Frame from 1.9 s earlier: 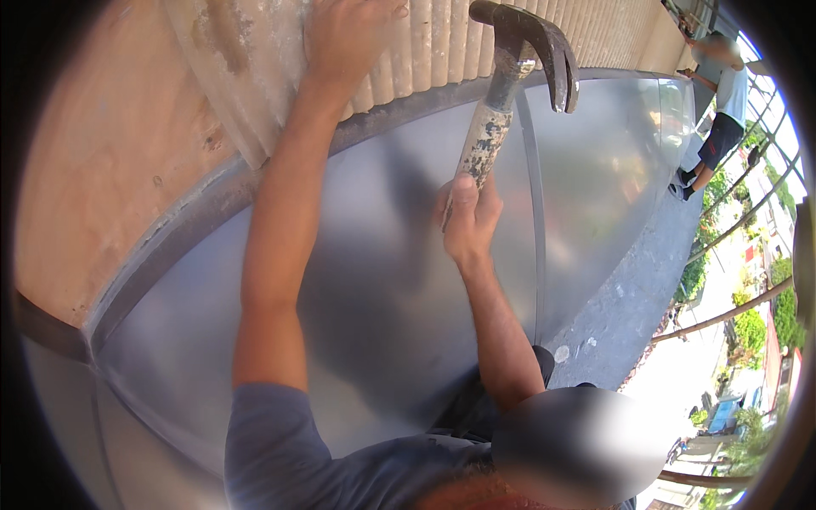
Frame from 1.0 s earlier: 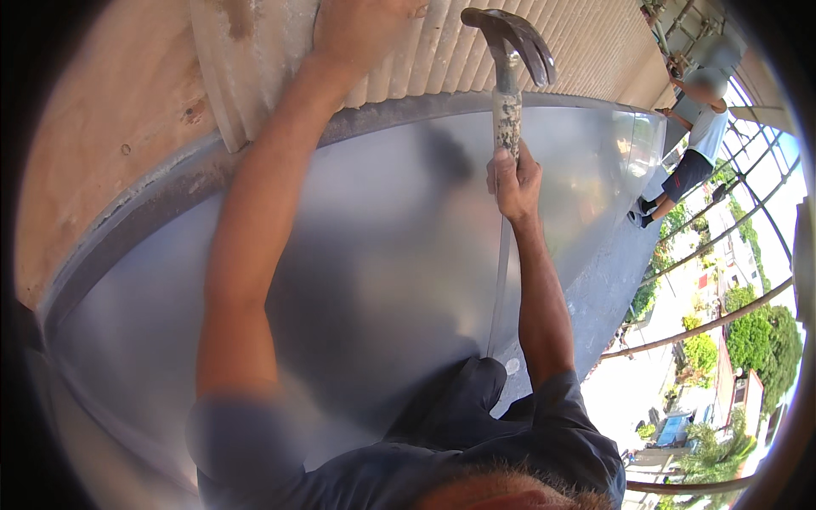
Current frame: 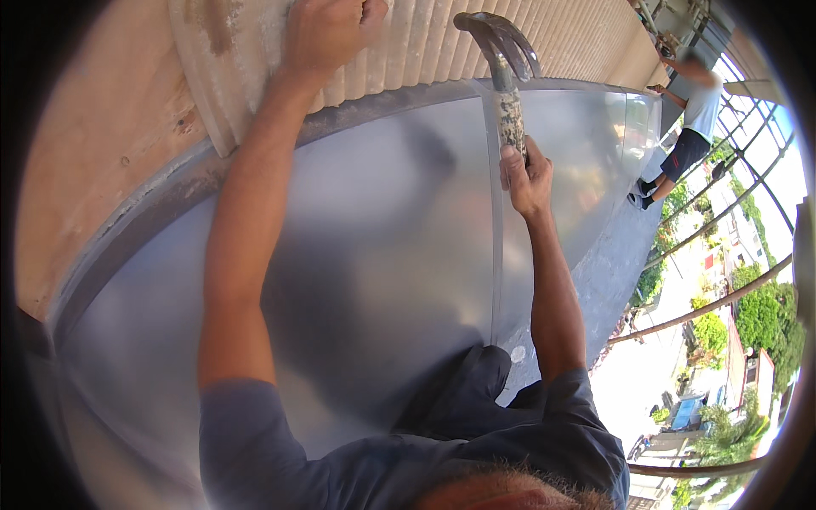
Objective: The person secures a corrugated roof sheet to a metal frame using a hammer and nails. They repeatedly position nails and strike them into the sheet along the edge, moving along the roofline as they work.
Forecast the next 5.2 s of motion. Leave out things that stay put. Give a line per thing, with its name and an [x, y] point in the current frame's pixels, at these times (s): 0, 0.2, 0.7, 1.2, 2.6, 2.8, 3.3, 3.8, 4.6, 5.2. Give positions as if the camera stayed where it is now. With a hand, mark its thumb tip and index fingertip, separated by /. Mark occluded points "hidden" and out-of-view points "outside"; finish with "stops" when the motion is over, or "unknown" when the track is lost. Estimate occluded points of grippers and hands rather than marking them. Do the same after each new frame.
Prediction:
claw hammer with worn white handle: [507, 94] [543, 239] [520, 390] [509, 381] [509, 384] [511, 385] [506, 384] [508, 373] [515, 386] [510, 385]
left hand: outside outside [474, 415]/[485, 402] [472, 399]/[477, 400] [439, 424]/[437, 421] [433, 432]/[429, 425] [412, 436]/[409, 430] [409, 416]/[407, 416] [453, 360]/[454, 359] [395, 70]/[382, 58]
right hand: [502, 150]/[505, 156] [536, 287]/[518, 288] [509, 395]/[502, 404] [502, 383]/[494, 392] [501, 387]/[494, 396] [502, 386]/[494, 394] [498, 386]/[486, 389] [495, 381]/[480, 384] [503, 387]/[494, 392] [504, 386]/[499, 393]

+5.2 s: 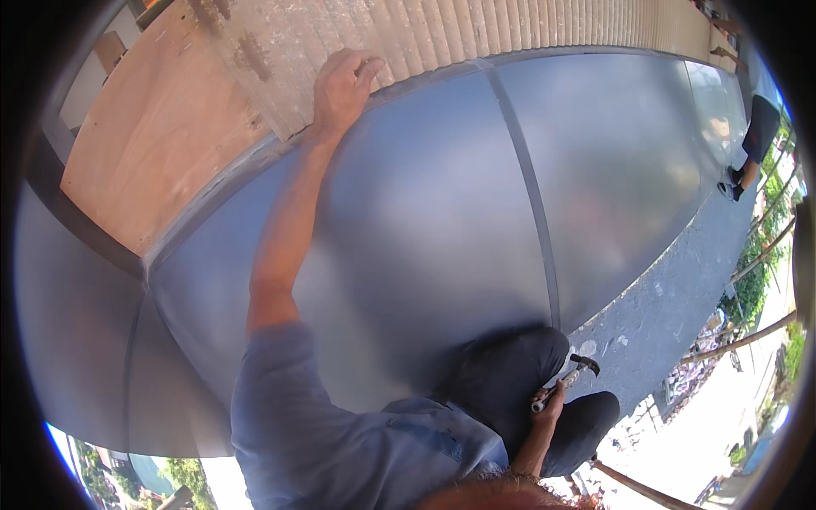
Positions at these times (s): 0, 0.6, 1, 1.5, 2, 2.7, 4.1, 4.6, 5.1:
claw hammer with worn white handle: [567, 380] [568, 381] [599, 320] [422, 96] [406, 86] [409, 84] [436, 89] [472, 146] [560, 223]
small metal nail: [380, 61] [357, 39] [357, 40] [361, 41] [363, 42] [360, 41] hidden hidden hidden
left hand: [388, 66]/[380, 60] [356, 46]/[354, 41] [360, 46]/[356, 41] [361, 45]/[356, 45] [362, 47]/[358, 45] [360, 47]/[355, 45] [330, 45]/[338, 30] [335, 49]/[344, 40] [334, 74]/[349, 61]
right hand: [561, 380]/[555, 387] [561, 383]/[553, 391] [572, 341]/[559, 350] [416, 147]/[420, 164] [404, 127]/[414, 147] [406, 125]/[415, 146] [409, 131]/[416, 144] [461, 189]/[461, 205] [529, 266]/[534, 287]

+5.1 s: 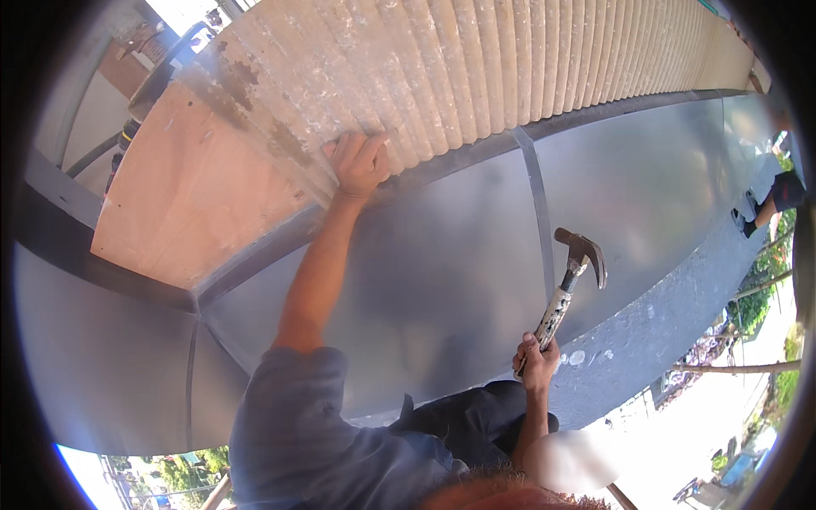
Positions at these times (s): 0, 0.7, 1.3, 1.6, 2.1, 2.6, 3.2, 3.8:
claw hammer with worn white handle: [560, 298] outside outside outside outside [505, 448] [371, 210] [367, 196]
left hand: [371, 143]/[388, 134] [320, 17]/outside [323, 11]/outside outside [337, 3]/outside outside outside outside
right hand: [528, 334]/[529, 344] outside outside outside outside [448, 456]/[443, 449] [329, 218]/[312, 219] [331, 205]/[314, 204]

